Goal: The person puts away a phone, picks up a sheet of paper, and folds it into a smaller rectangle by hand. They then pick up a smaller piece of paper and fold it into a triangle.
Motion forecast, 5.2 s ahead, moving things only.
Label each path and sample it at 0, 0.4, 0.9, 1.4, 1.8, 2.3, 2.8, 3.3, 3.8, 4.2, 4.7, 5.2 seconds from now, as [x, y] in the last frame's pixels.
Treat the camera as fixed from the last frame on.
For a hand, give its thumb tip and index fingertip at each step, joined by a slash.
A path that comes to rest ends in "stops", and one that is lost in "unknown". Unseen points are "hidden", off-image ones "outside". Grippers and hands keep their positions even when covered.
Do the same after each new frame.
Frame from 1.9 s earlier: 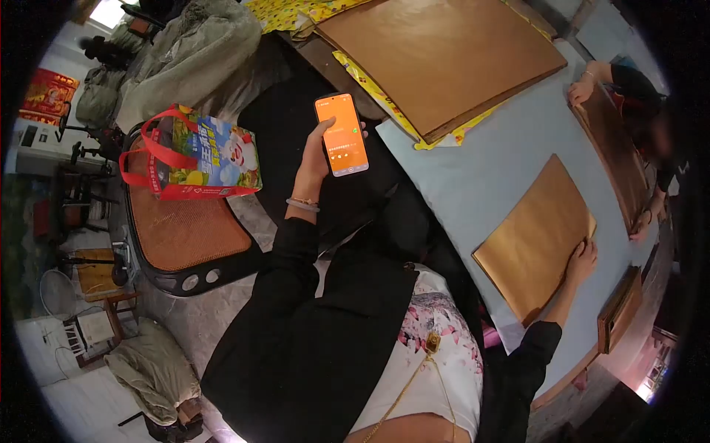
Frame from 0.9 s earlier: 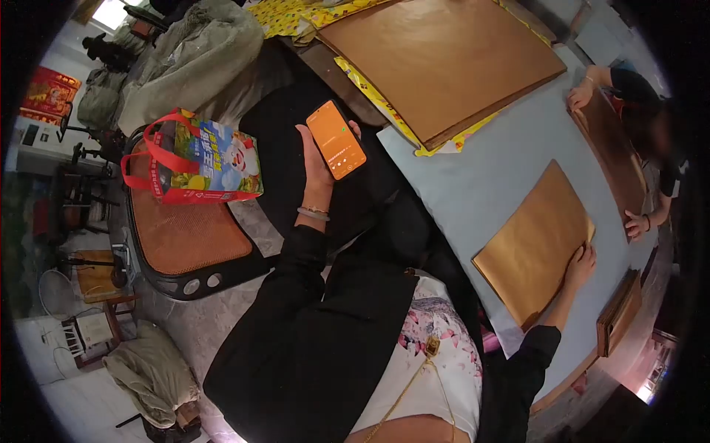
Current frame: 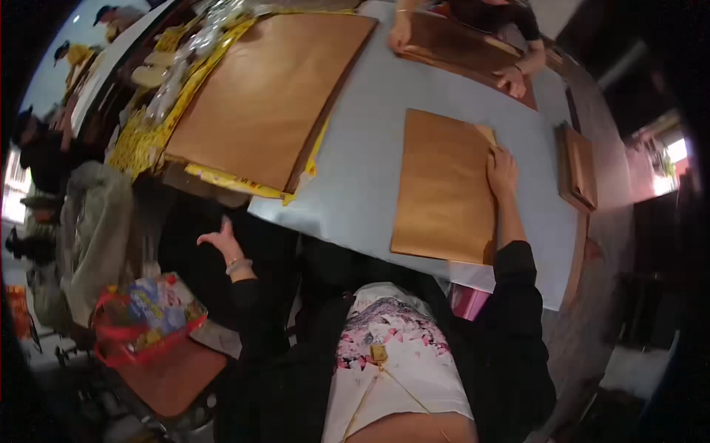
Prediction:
left hand: [220, 218]/[206, 220] [219, 204]/[194, 215] [223, 226]/[228, 221] [394, 254]/[399, 238] [394, 255]/[399, 248] [392, 259]/[401, 250] [393, 266]/[406, 250] [395, 263]/[407, 251] [395, 264]/[407, 251] [392, 266]/[404, 250] [390, 265]/[404, 252] [386, 266]/[395, 255]
right hand: [490, 155]/[493, 146] [488, 156]/[491, 147] [488, 155]/[492, 146] [488, 155]/[491, 145] [488, 156]/[488, 144] [489, 156]/[487, 145] [488, 156]/[487, 144] [487, 155]/[486, 143] [487, 156]/[489, 143] [487, 154]/[491, 141] [484, 179]/[491, 162] [397, 245]/[405, 217]

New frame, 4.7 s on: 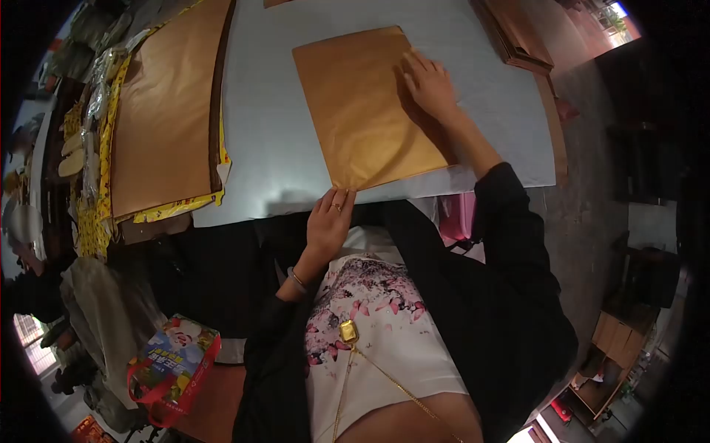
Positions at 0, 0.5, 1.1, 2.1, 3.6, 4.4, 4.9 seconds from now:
left hand: [347, 210]/[353, 190] [343, 212]/[346, 197] [347, 209]/[351, 190] [412, 200]/[418, 174] unknown
right hand: [406, 76]/[405, 56] [337, 188]/[331, 156] [423, 156]/[427, 131] [423, 137]/[431, 114] [404, 37]/[406, 26] [378, 50]/[373, 35] [346, 69]/[334, 54]

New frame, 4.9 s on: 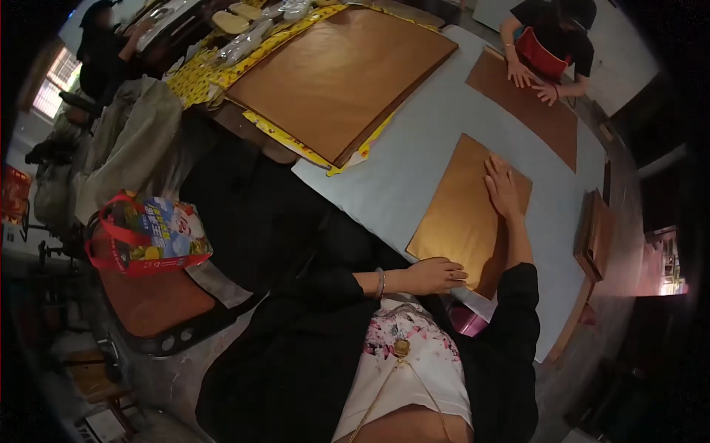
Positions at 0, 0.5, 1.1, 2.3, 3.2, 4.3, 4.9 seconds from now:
folded gold paper sheet: [468, 215] [472, 213] [477, 212] [469, 225] [460, 229] [469, 203] [469, 203]
left hand: [445, 292]/[463, 283] [441, 283]/[460, 268] [422, 265]/[434, 256] [418, 267]/[428, 262] [406, 219]/[425, 211] [419, 200]/[410, 204] [421, 202]/[412, 203]
right hand: [484, 178]/[485, 161] [507, 193]/[512, 172] [494, 269]/[504, 250] [493, 279]/[494, 247] [492, 272]/[491, 250] [500, 238]/[504, 231] [500, 237]/[504, 228]

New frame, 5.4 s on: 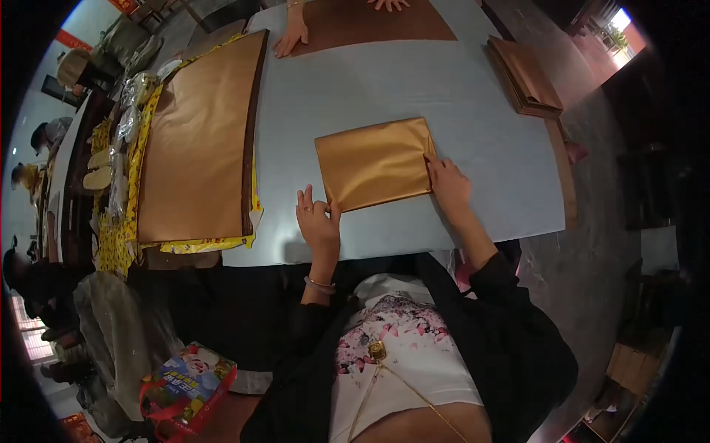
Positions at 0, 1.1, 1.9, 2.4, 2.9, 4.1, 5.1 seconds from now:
left hand: [335, 203]/[327, 210] [333, 203]/[325, 195] [344, 202]/[334, 188] stops
right hand: [431, 167]/[429, 154] [433, 172]/[431, 156] [433, 172]/[430, 155] [452, 168]/[453, 164] [445, 183]/[448, 188] [352, 212]/[351, 183] [419, 196]/[427, 170]

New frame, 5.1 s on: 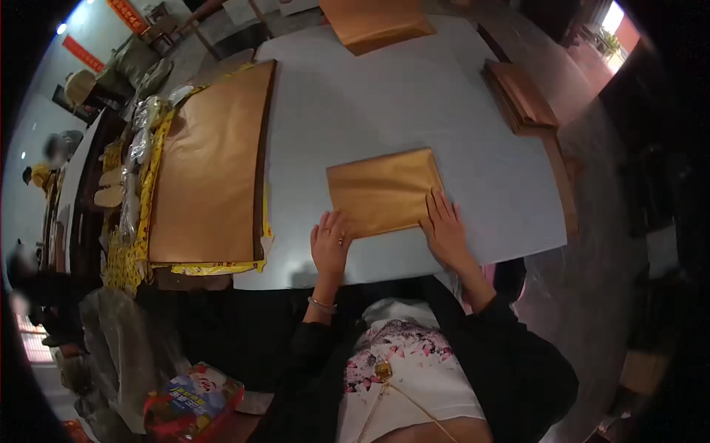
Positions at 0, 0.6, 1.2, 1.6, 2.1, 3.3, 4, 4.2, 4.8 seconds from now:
left hand: [351, 231]/[342, 216] [355, 232]/[341, 213] [387, 242]/[388, 229] [404, 243]/[400, 218] [411, 243]/[402, 217] [411, 248]/[403, 224] [425, 250]/[430, 232] [428, 252]/[433, 228] [429, 255]/[436, 229]
right hand: [423, 221]/[430, 196] [422, 222]/[430, 198] [405, 245]/[408, 227] [411, 244]/[409, 227] [422, 229]/[428, 207] [432, 219]/[441, 198] [437, 225]/[442, 210] [440, 222]/[442, 207] [424, 203]/[418, 185]

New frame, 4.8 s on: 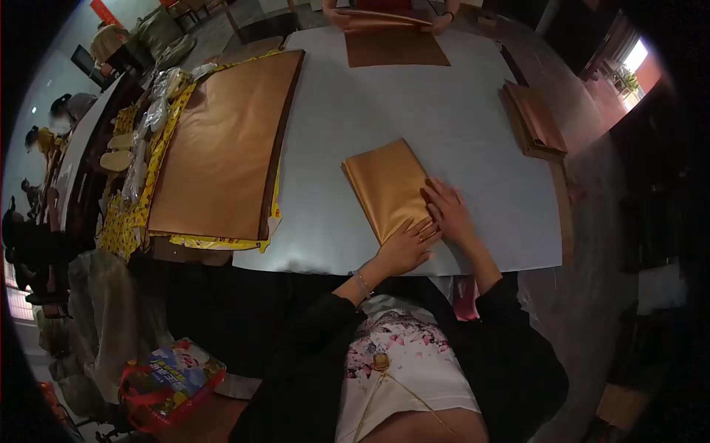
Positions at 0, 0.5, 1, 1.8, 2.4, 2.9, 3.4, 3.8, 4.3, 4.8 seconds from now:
right hand: [432, 206]/[428, 188] [417, 182]/[411, 164] [408, 170]/[408, 148] [380, 216]/[365, 203] [378, 223]/[364, 214] [355, 193]/[343, 183] unknown

